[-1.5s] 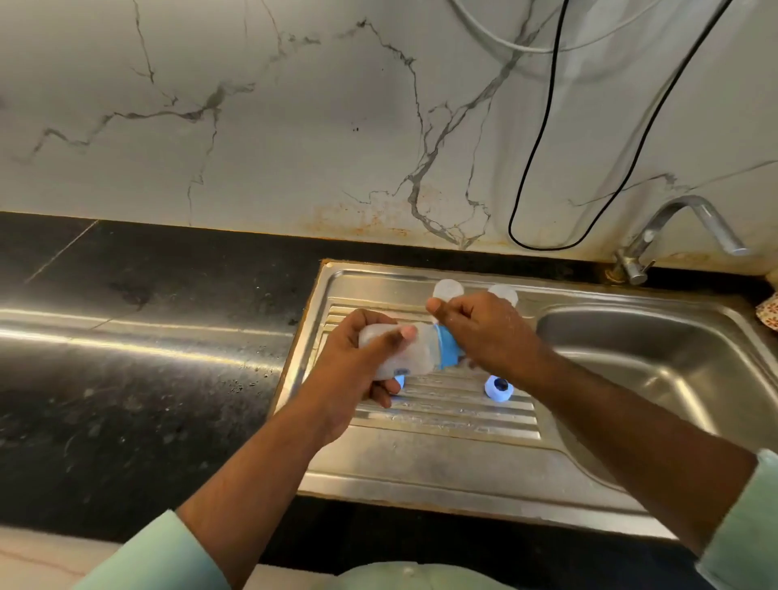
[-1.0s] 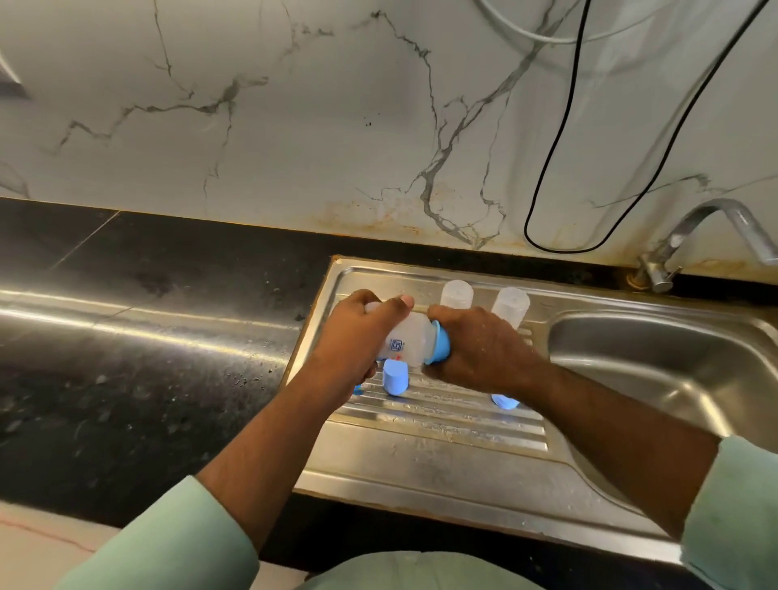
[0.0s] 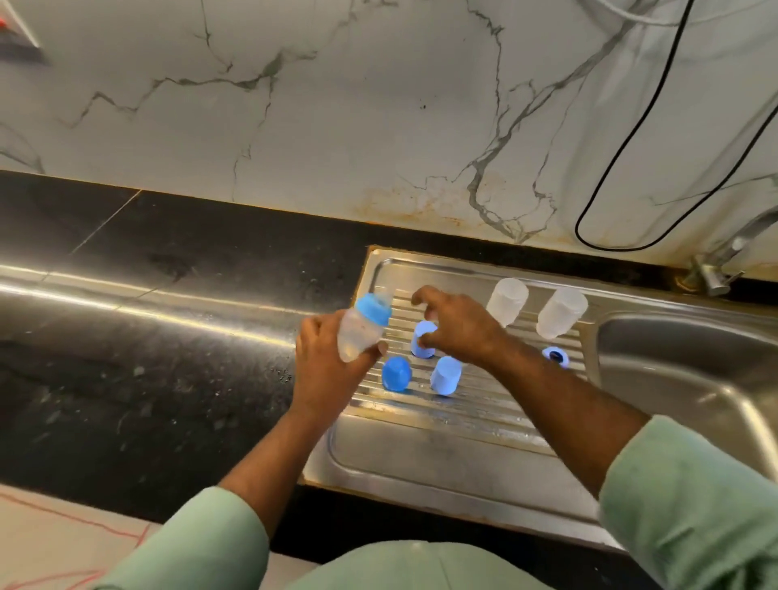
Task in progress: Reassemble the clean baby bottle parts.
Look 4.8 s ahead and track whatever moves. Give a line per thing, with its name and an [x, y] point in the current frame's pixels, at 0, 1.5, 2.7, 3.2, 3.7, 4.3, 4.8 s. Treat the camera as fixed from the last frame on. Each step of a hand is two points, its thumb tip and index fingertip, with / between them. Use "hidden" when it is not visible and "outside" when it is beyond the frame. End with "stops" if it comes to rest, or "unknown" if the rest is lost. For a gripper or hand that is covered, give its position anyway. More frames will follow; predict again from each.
printed clear baby bottle: [357, 335] [416, 350] [327, 278] stops
bright blue domed cap: [396, 373] [438, 321] [322, 251] stops
light blue screw ring: [554, 358] [554, 358] [554, 358] [554, 358] [554, 358] [551, 360] [589, 335]
clear silicone teat: hidden hidden [506, 354] [506, 354] [506, 354] [516, 346] [527, 337]
left hand: [384, 344]/[351, 314] [448, 360]/[417, 315] [335, 299]/[305, 258] [431, 367]/[437, 349] [494, 361]/[479, 338] [529, 354]/[517, 348] [545, 347]/[532, 337]
right hand: [413, 343]/[408, 304] [417, 335]/[425, 290] [348, 311]/[351, 313] [486, 360]/[484, 359] [575, 385]/[561, 379] [550, 371]/[552, 354] [581, 352]/[588, 318]

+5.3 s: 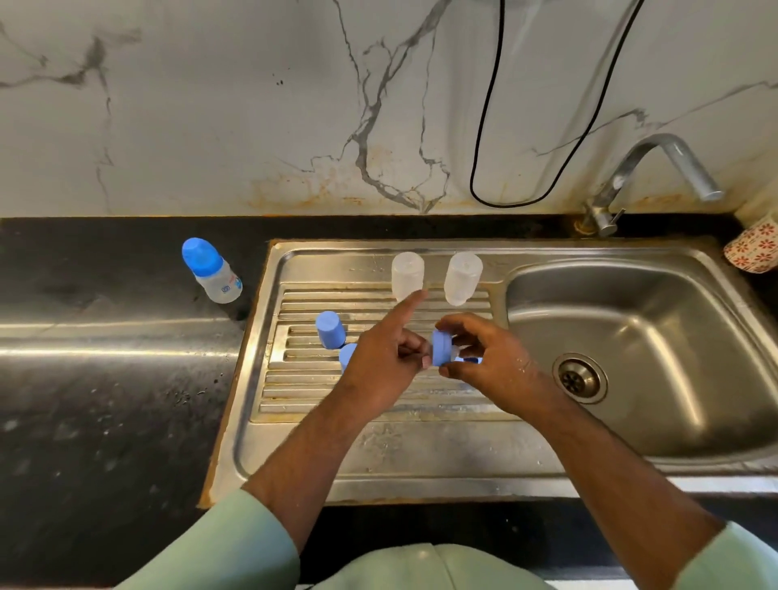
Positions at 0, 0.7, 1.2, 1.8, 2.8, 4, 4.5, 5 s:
light blue screw ring: [441, 348] [402, 342] [381, 370] [381, 360] [377, 347] [393, 317] [387, 343] [389, 328]
clear silicone teat: [424, 350] [400, 343] [381, 370] [380, 360] [376, 347] [385, 344] [382, 329] [388, 330]
left hand: [428, 358]/[425, 292] [401, 352]/[414, 352] [378, 358]/[384, 354] [374, 345]/[389, 346] [381, 346]/[398, 342] [373, 302]/[385, 319] [386, 319]/[368, 324] [389, 325]/[404, 348]
right hand: [439, 372]/[431, 325] [393, 369]/[398, 317] [386, 370]/[367, 354] [370, 368]/[362, 344] [361, 340]/[362, 330] [395, 324]/[393, 298] [394, 329]/[379, 319] [390, 324]/[375, 312]

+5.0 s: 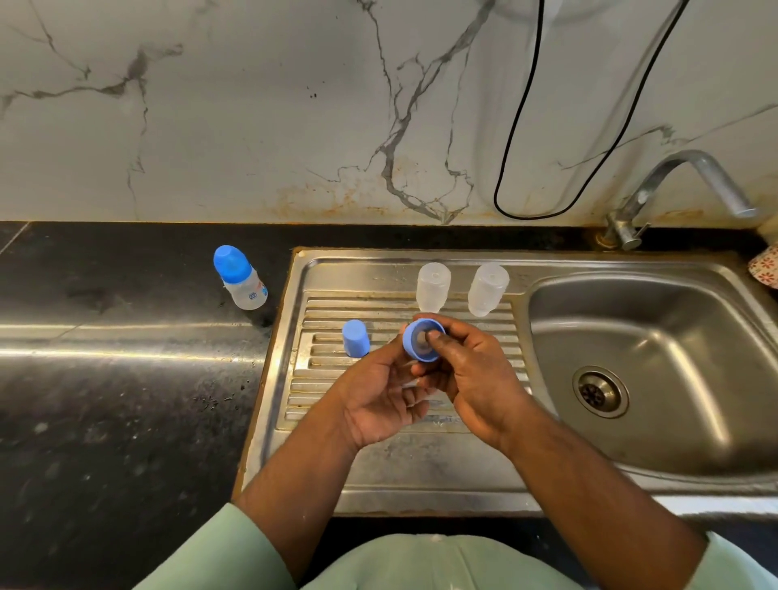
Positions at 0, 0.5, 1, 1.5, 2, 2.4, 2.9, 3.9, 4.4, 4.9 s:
plain frosted baby bottle: [433, 287] [433, 287] [433, 287] [433, 287] [441, 284] [408, 279] [383, 309] [382, 329] [377, 338] [354, 353]
light blue screw ring: [424, 339] [411, 352] [410, 348] [434, 350] [472, 322] [484, 273] [432, 302] [427, 322] [430, 335] [404, 360]
clear silicone teat: [423, 341] [410, 352] [409, 348] [434, 350] [485, 315] [506, 274] [457, 301] [449, 317] [413, 322] [383, 326]
left hand: [426, 337]/[439, 359] [424, 347]/[429, 356] [414, 334]/[427, 340] [426, 341]/[445, 346] [457, 298]/[445, 253] [390, 264]/[386, 269] [371, 276]/[372, 296] [366, 282]/[376, 316] [379, 321]/[367, 311] [368, 359]/[356, 322]
right hand: [427, 335]/[413, 323] [408, 344]/[399, 329] [406, 341]/[393, 328] [429, 338]/[423, 326] [470, 320]/[485, 300] [474, 293]/[487, 266] [428, 325]/[423, 279] [422, 346]/[410, 302] [411, 309]/[422, 293] [377, 323]/[392, 354]

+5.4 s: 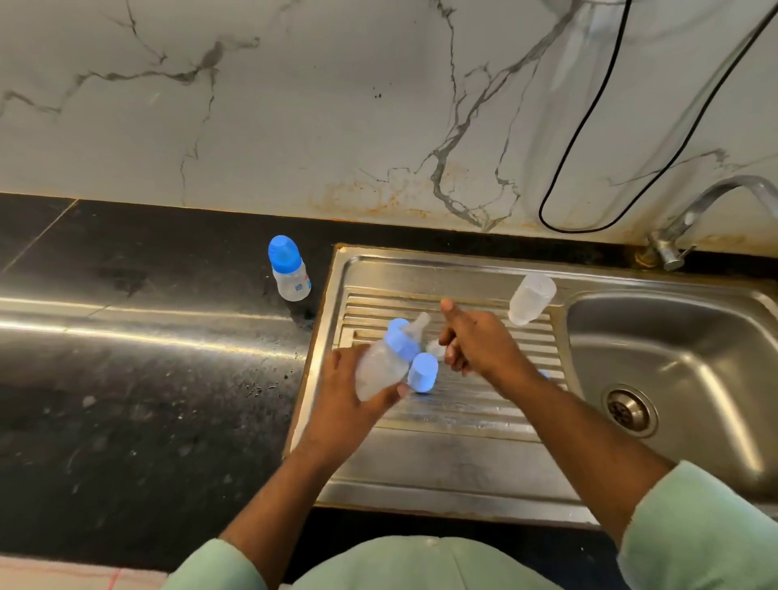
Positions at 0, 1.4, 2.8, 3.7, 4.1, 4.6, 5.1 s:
plain frosted baby bottle: [379, 370] [317, 352] [282, 326] stops
light blue screw ring: [535, 384] [535, 384] [541, 383] [528, 352] [467, 364] [424, 370] [414, 376]
clear silicone teat: [435, 350] hidden hidden [462, 372] [434, 373] [405, 366] [408, 369]
light blue flat-topped cap: [422, 372] [324, 308] [269, 292] stops
left hand: [410, 389]/[378, 348] [348, 358]/[318, 323] [454, 363]/[453, 328] [488, 388]/[464, 378] [445, 384]/[455, 371] [397, 375]/[376, 358] [403, 376]/[409, 346]
right hand: [439, 302]/[438, 342] [299, 320]/[310, 269] [539, 401]/[529, 372] [515, 361]/[512, 330] [458, 382]/[454, 343] [421, 396]/[423, 349] [406, 396]/[408, 340]

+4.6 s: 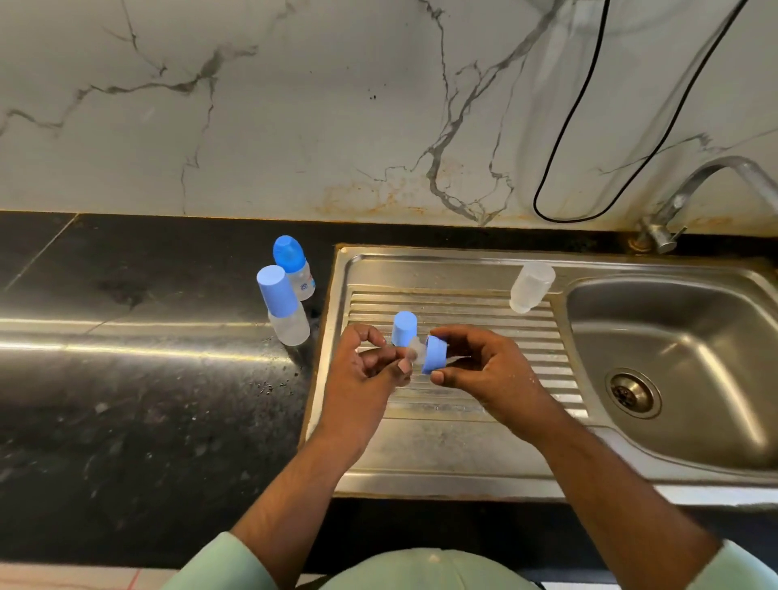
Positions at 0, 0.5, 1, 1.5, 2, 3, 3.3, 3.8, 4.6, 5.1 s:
plain frosted baby bottle: [531, 286] [531, 286] [531, 286] [531, 286] [531, 286] [531, 286] [531, 286] [531, 286] [538, 284] [513, 299]
light blue screw ring: [435, 353] [420, 359] [415, 354] [450, 352] [488, 364] [483, 350] [477, 340] [461, 328] [631, 298] [607, 273]
clear silicone teat: [415, 353] [415, 354] [415, 356] [444, 359] [470, 373] [457, 360] [453, 350] [441, 342] [627, 316] [599, 284]
left hand: [409, 360]/[387, 344] [414, 362]/[419, 329] [409, 354]/[426, 324] [415, 338]/[419, 338] [465, 373]/[477, 368] [439, 346]/[458, 353] [450, 352]/[455, 343] [433, 339]/[450, 336] [556, 298]/[550, 253] [517, 272]/[513, 288]
right hand: [432, 379]/[432, 334] [418, 381]/[416, 327] [413, 379]/[417, 331] [434, 385]/[442, 340] [466, 386]/[457, 350] [454, 374]/[441, 310] [451, 369]/[432, 323] [427, 363]/[431, 316] [589, 328]/[610, 299] [565, 311]/[578, 268]

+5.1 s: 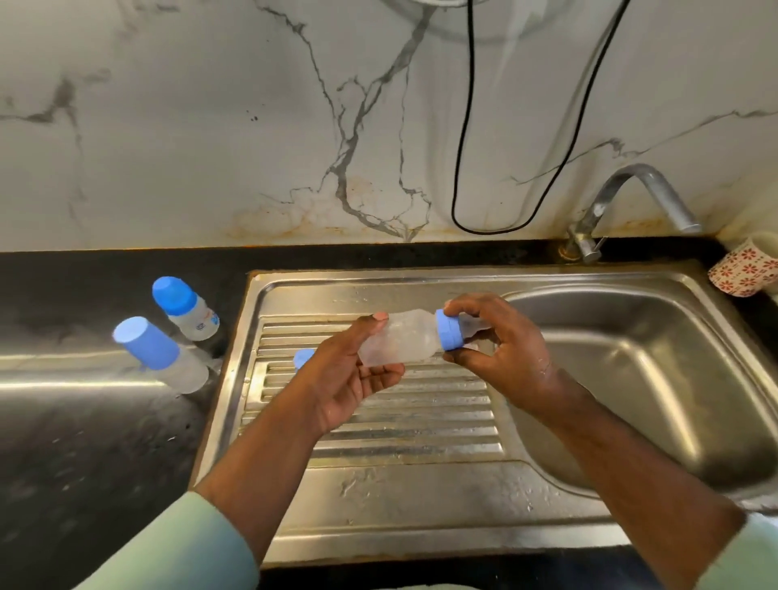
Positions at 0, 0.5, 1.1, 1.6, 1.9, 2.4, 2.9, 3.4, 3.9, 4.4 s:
plain frosted baby bottle: [399, 338] [351, 379] [349, 361] [346, 348] [334, 344] [328, 350] [325, 400] [241, 384] [256, 363] [245, 393]
light blue screw ring: [449, 330] [390, 352] [411, 352] [401, 336] [389, 332] [377, 324] [297, 344] [239, 359] [262, 337] hidden
clear silicone teat: [473, 325] [414, 341] [422, 335] [427, 331] [416, 326] [344, 332] [287, 337] [240, 342] [266, 322] hidden
light blue flat-topped cap: [304, 359] [304, 359] [304, 359] [304, 359] [304, 359] [304, 359] [304, 359] [302, 369] [275, 301] [213, 361]
left hand: [388, 316]/[394, 329] [341, 357]/[359, 420] [361, 395]/[338, 331] [358, 376]/[340, 318] [341, 370]/[332, 320] [340, 373]/[326, 338] [334, 428]/[320, 383] [273, 396]/[236, 357] [281, 379]/[255, 331] [272, 408]/[245, 350]
right hand: [443, 354]/[447, 311] [390, 372]/[378, 332] [393, 311]/[405, 368] [401, 333]/[400, 330] [385, 336]/[384, 320] [358, 318]/[359, 315] [315, 347]/[332, 377] [298, 373]/[291, 348] [268, 308]/[277, 243] [200, 381]/[197, 309]

